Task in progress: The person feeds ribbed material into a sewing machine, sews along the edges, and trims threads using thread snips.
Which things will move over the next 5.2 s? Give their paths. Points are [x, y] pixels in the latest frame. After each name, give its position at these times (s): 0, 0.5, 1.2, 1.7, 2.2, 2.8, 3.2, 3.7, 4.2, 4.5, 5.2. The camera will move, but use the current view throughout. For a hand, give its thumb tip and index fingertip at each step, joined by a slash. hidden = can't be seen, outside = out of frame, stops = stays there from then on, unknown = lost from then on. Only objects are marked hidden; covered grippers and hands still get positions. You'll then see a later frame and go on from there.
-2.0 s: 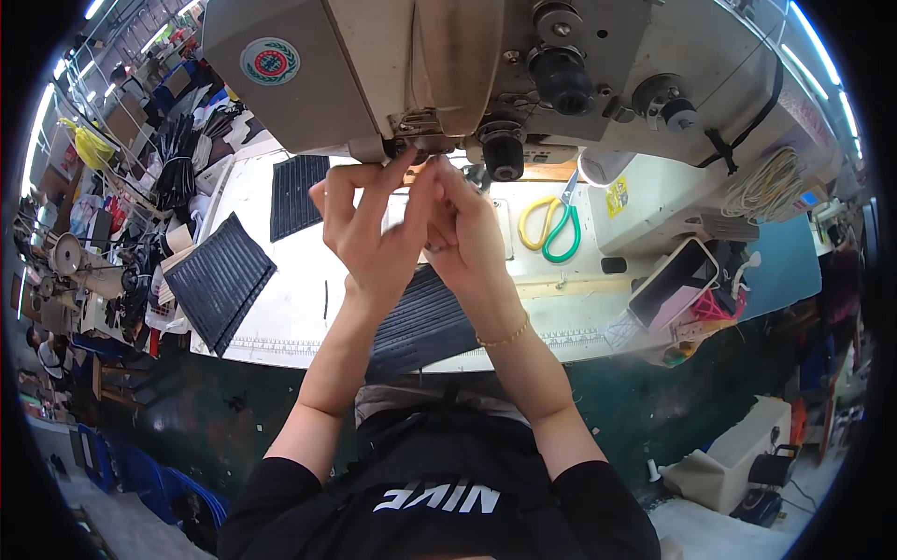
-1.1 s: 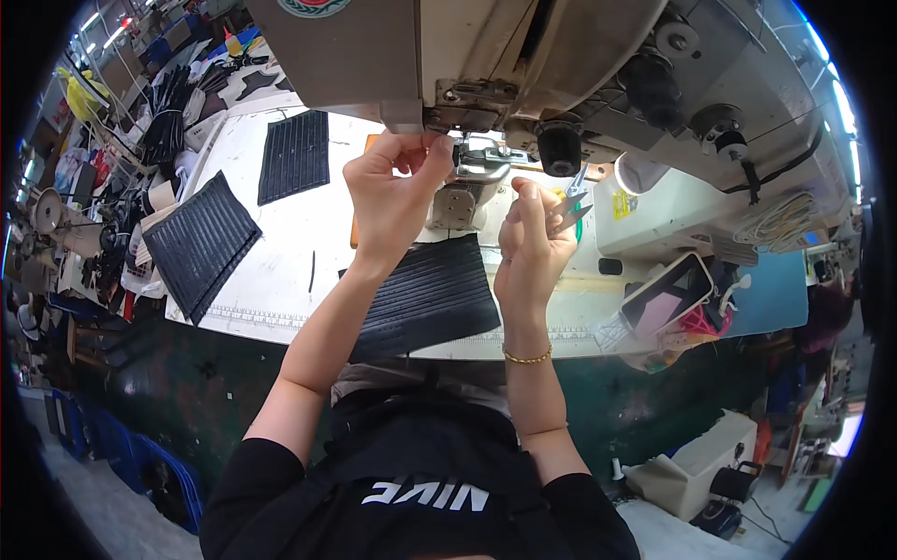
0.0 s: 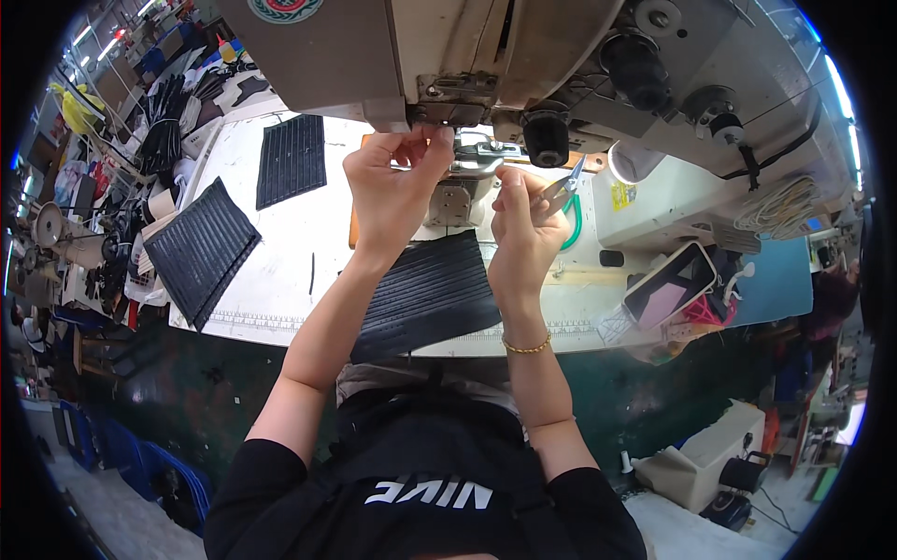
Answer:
metal thread snips: [552, 197] [504, 173] [567, 213] [596, 244] [593, 243] [531, 187] [528, 177] [486, 261] [555, 161] [521, 175] hidden
shiny metal bobbin cover: [476, 160] [476, 160] [476, 160] [476, 160] [476, 160] [476, 160] [476, 160] [476, 160] [476, 160] [485, 156] [513, 181]
left hand: [445, 138]/[443, 136] [444, 140]/[441, 130] [454, 165]/[454, 148] [456, 161]/[452, 154] [458, 160]/[453, 154] [458, 161]/[455, 150] [452, 154]/[449, 142] [455, 180]/[417, 145] [419, 179]/[419, 178] [420, 190]/[418, 191] [413, 198]/[411, 196]
right hand: [514, 175]/[500, 172] [463, 147]/[493, 139] [516, 185]/[541, 191] [563, 213]/[579, 222] [562, 213]/[574, 223] [505, 171]/[506, 148] [496, 156]/[499, 156] [461, 259]/[458, 267] [526, 138]/[521, 151] [482, 197]/[496, 152] [561, 127]/[571, 119]

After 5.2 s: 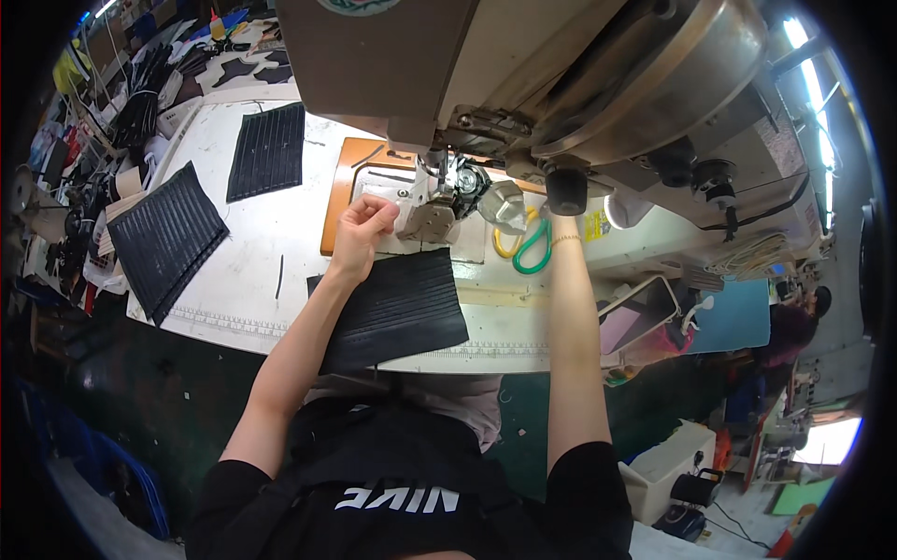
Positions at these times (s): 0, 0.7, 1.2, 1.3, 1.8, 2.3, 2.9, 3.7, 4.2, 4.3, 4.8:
black ribbed panel: [391, 308] [391, 308] [391, 308] [391, 308] [391, 308] [391, 308] [391, 308] [376, 310] [402, 321] [403, 317] [425, 294]
metal thread snips: hidden hidden hidden hidden hidden hidden hidden [467, 322] [533, 302] [533, 298] [543, 216]
left hand: [393, 210]/[390, 208] [211, 508]/[371, 552] [230, 528]/outside [231, 530]/outside [228, 534]/outside [277, 389]/[352, 419] [357, 321]/[347, 352] [334, 358]/[337, 342] [326, 300]/[335, 296] [326, 298]/[336, 295] [442, 258]/[421, 273]
right hand: [545, 155]/[554, 148] [549, 154]/[568, 153] [573, 171]/[587, 153] [579, 176]/[588, 156] [578, 176]/[586, 154] [547, 157]/[561, 144] [538, 176]/[539, 175] [443, 329]/[445, 298] [485, 309]/[498, 314] [489, 303]/[501, 305] [492, 235]/[524, 250]

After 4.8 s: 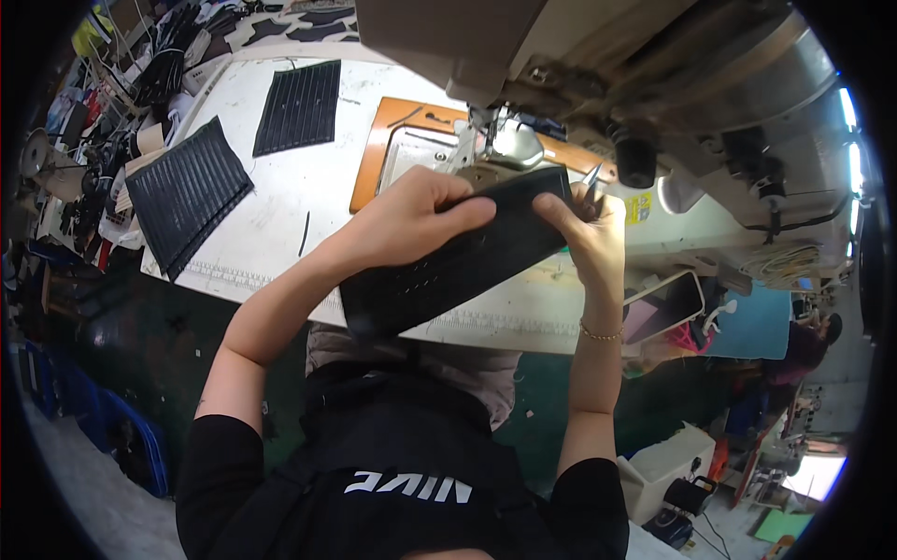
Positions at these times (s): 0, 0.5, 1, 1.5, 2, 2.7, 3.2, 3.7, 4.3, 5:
black ribbed panel: [460, 259] [472, 229] [482, 220] [487, 222] [494, 216] [490, 216] [490, 216] [490, 216] [502, 207] [509, 170]
metal thread snips: [589, 190] [582, 197] [576, 204] [530, 329] [553, 311] hidden hidden [588, 246] hidden hidden
left hand: [482, 222]/[457, 237] [478, 113]/[465, 152] [465, 112]/[450, 154] [458, 120]/[455, 149] [455, 106]/[456, 129] [438, 99]/[439, 91] [414, 98]/[419, 80] [316, 339]/[313, 330] [468, 205]/[460, 219] [468, 127]/[459, 140]
right hand: [535, 204]/[566, 224] [538, 150]/[535, 141] [539, 192]/[559, 182] [509, 292]/[529, 267] [534, 272]/[550, 247] [586, 114]/[582, 120] [575, 105]/[574, 110] [577, 243]/[593, 228] [567, 253]/[560, 241] [577, 174]/[577, 175]

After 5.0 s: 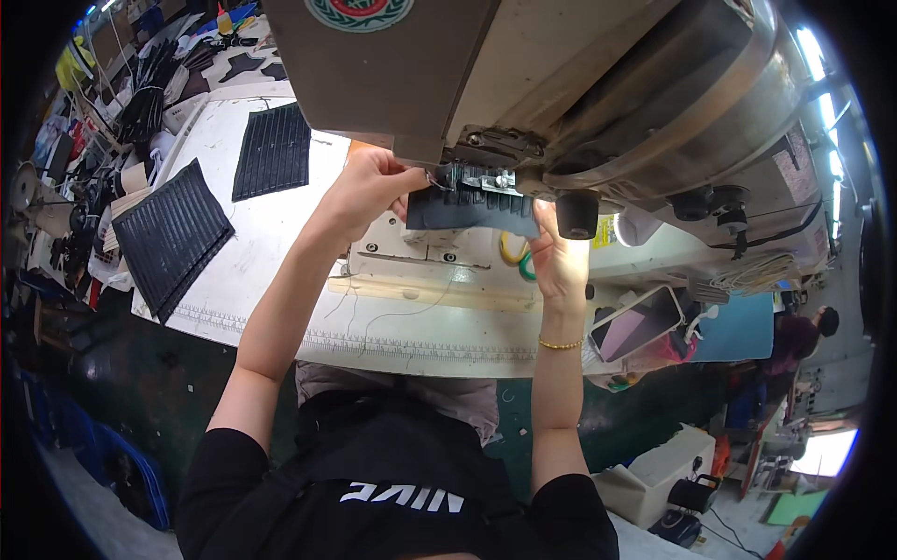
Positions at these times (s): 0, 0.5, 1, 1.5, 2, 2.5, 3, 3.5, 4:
black ribbed panel: [472, 210] [467, 195] [380, 167] [391, 158] [405, 263] [410, 237] [413, 206] [393, 165] [454, 299]
left hand: [430, 171]/[423, 185] [421, 136]/[435, 122] [399, 152]/[394, 168] [401, 142]/[395, 156] [369, 300]/[377, 268] [386, 260]/[388, 243] [392, 182]/[391, 180] [389, 122]/[394, 120] [407, 304]/[417, 282]
right hand: [541, 207]/[542, 208] [543, 192]/[534, 198] [556, 224]/[542, 218] [522, 249]/[506, 246] [439, 266]/[431, 257] [443, 303]/[435, 301] [448, 252]/[439, 259] [452, 227]/[440, 241] [500, 289]/[479, 275]

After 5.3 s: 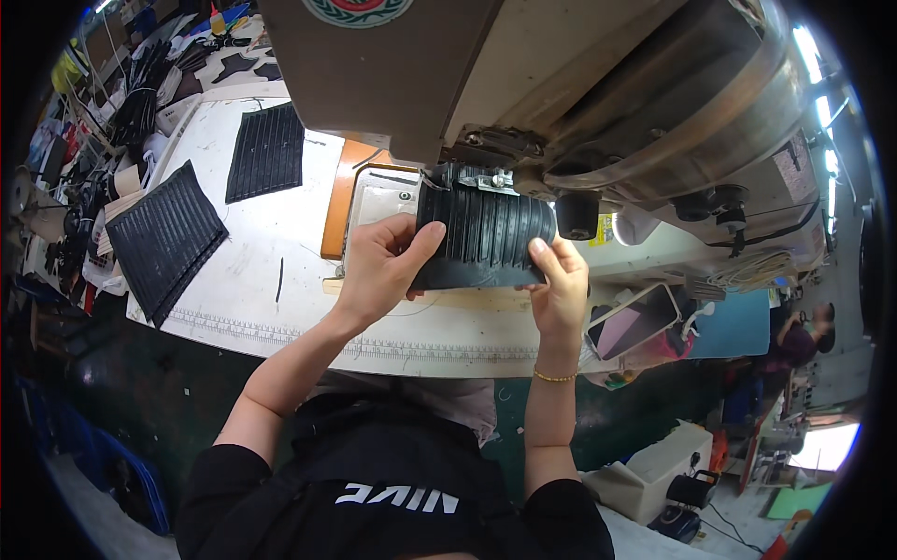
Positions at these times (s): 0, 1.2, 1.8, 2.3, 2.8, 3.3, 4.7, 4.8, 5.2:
black ribbed panel: [484, 232] [415, 175] [339, 147] [391, 253] [380, 260] [391, 272] [379, 171] [375, 164] [377, 175]
left hand: [438, 227]/[428, 259] [401, 136]/[406, 162] [410, 128]/[392, 162] [404, 260]/[423, 262] [350, 278]/[368, 247] [375, 314]/[373, 275] [374, 121]/[375, 115] [371, 112]/[374, 111] [338, 153]/[355, 156]
right hand: [537, 243]/[531, 237] [551, 204]/[540, 202] [542, 238]/[528, 239] [538, 196]/[527, 210] [424, 244]/[429, 243] [448, 271]/[450, 275] [453, 221]/[441, 236] [452, 230]/[442, 243] [383, 294]/[375, 301]

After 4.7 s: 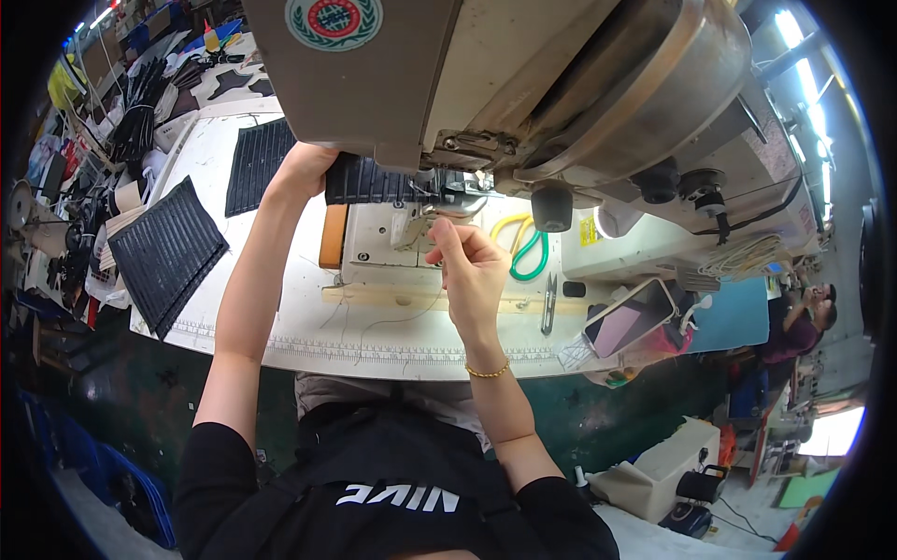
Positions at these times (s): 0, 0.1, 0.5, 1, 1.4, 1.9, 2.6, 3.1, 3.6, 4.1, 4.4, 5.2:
black ribbed panel: [373, 179] [369, 173] [371, 183] [470, 298] [478, 283] [481, 262] [497, 215] [458, 192] [323, 152] [325, 154] [337, 235] [371, 248]
left hand: [366, 131]/[367, 126] [363, 123]/[366, 122] [333, 164]/[349, 166] [415, 247]/[429, 258] [441, 227]/[426, 267] [441, 237]/[434, 270] [438, 219]/[441, 248] [428, 133]/[426, 137] [409, 139]/[407, 172] [409, 138]/[403, 174] [402, 231]/[404, 225] [340, 282]/[348, 269]
right hand: [444, 224]/[434, 240] [444, 233]/[435, 247] [380, 298]/[373, 305] [509, 297]/[494, 288] [529, 280]/[517, 275] [531, 227]/[520, 223] [557, 167]/[553, 154] [550, 174]/[542, 167] [803, 327]/[803, 313] [679, 313]/[672, 303] [473, 250]/[448, 256] [430, 293]/[424, 301]

